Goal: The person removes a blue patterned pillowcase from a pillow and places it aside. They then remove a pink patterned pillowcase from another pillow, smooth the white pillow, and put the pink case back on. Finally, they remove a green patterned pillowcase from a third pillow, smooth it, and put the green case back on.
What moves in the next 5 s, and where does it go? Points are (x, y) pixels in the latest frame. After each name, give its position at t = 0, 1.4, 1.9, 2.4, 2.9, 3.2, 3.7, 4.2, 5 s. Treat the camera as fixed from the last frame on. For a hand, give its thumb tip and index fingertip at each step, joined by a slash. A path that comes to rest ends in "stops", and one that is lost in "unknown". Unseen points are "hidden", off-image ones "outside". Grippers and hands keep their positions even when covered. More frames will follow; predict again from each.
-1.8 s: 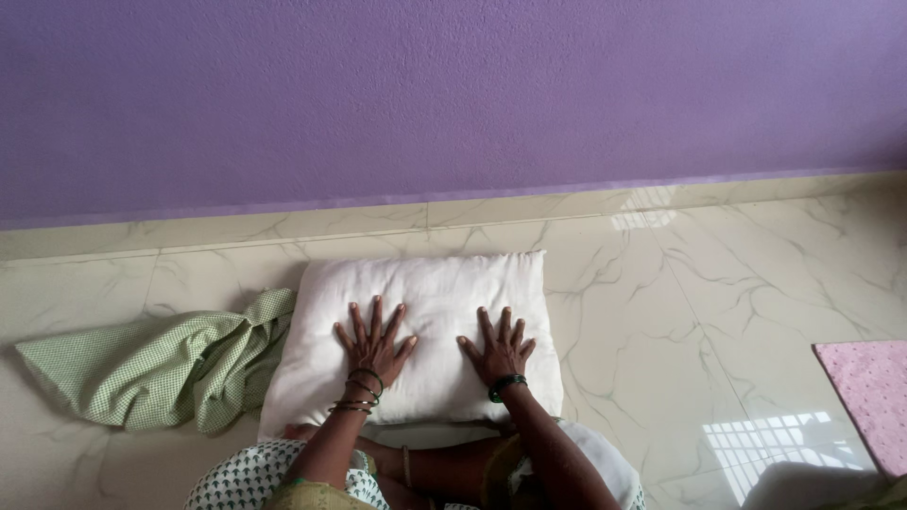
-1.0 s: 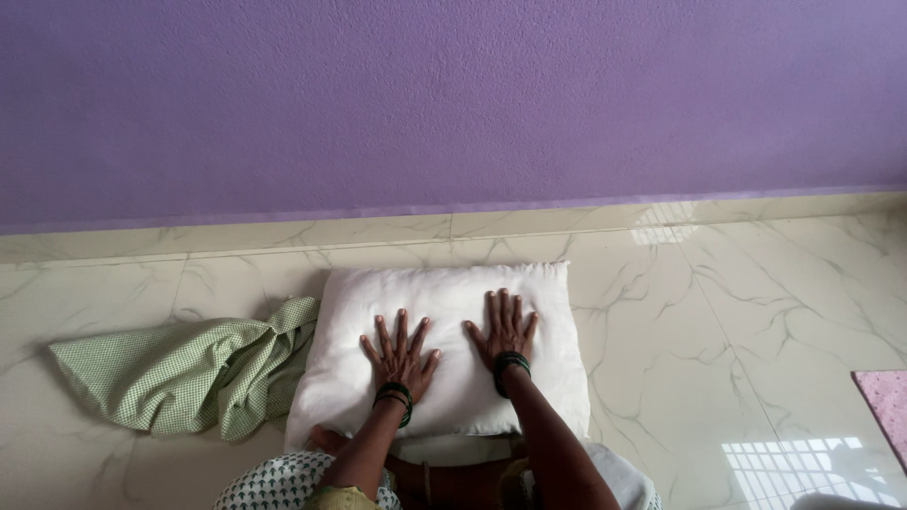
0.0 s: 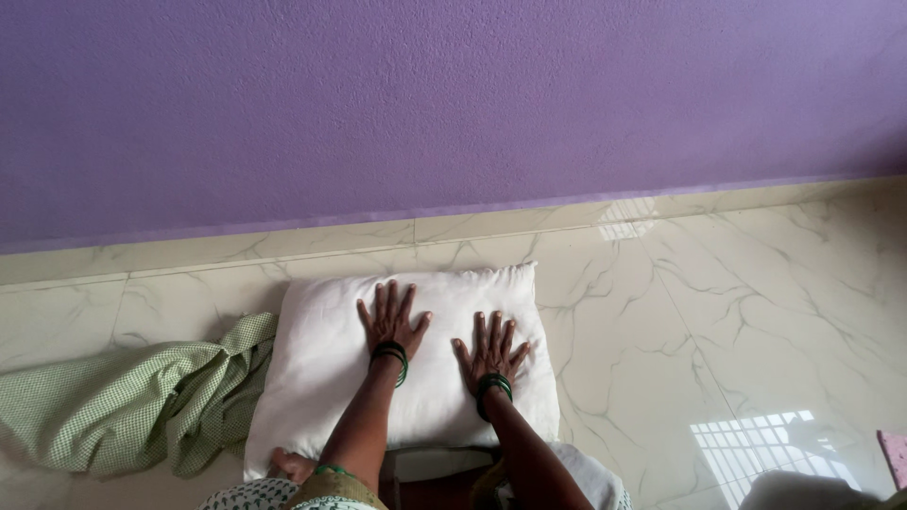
white pillow: (405, 361) (410, 355) (434, 367) (434, 346) (430, 352) (424, 361) stops
green checked pillowcase: (135, 405) (135, 405) (135, 405) (135, 405) (135, 405) (135, 405) (135, 405) (135, 405) (117, 417)
left hand: (429, 314)/(410, 283) (294, 363)/(271, 384) (236, 338)/(232, 316) (324, 348)/(294, 362) (305, 347)/(283, 371) (400, 362)/(383, 329) (410, 372)/(395, 338) (405, 362)/(388, 331) (247, 392)/(224, 380)
right hand: (455, 342)/(482, 313) (544, 358)/(560, 389) (622, 326)/(636, 313) (550, 347)/(580, 361) (566, 335)/(585, 345) (472, 340)/(486, 313) (472, 314)/(491, 289) (481, 351)/(511, 328) (429, 389)/(454, 343)

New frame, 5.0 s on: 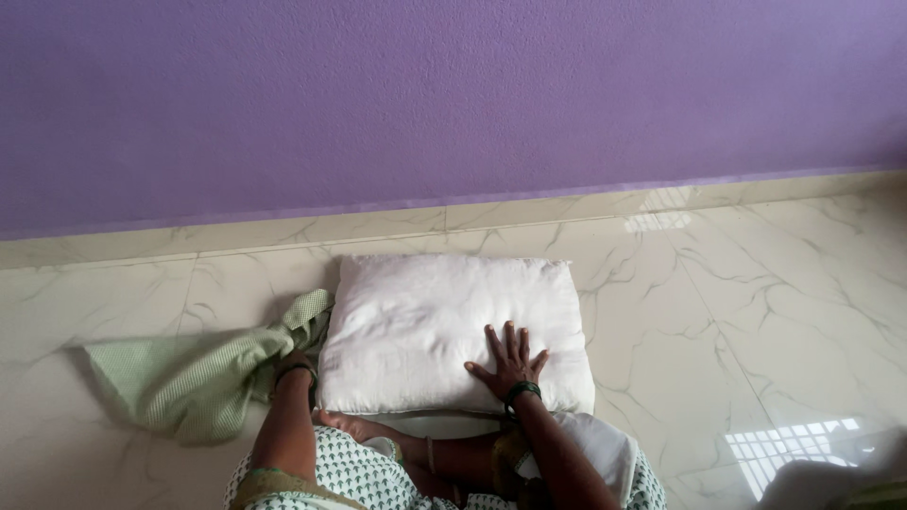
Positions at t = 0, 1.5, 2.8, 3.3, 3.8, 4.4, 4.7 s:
white pillow: (455, 334) (442, 333) (438, 322) stops
green checked pillowcase: (206, 375) (440, 291) (478, 345) (446, 324) (439, 322) (442, 315) (436, 307)
left hand: (305, 365)/(286, 354) (331, 329)/(309, 339) (259, 318)/(256, 299) (338, 351)/(290, 333) (285, 337)/(275, 324) (321, 356)/(290, 306) (275, 328)/(268, 311)
right hand: (467, 368)/(491, 327) (570, 331)/(582, 353) (694, 314)/(703, 298) (573, 319)/(593, 306) (559, 386)/(579, 358) (559, 362)/(584, 326) (595, 342)/(599, 326)

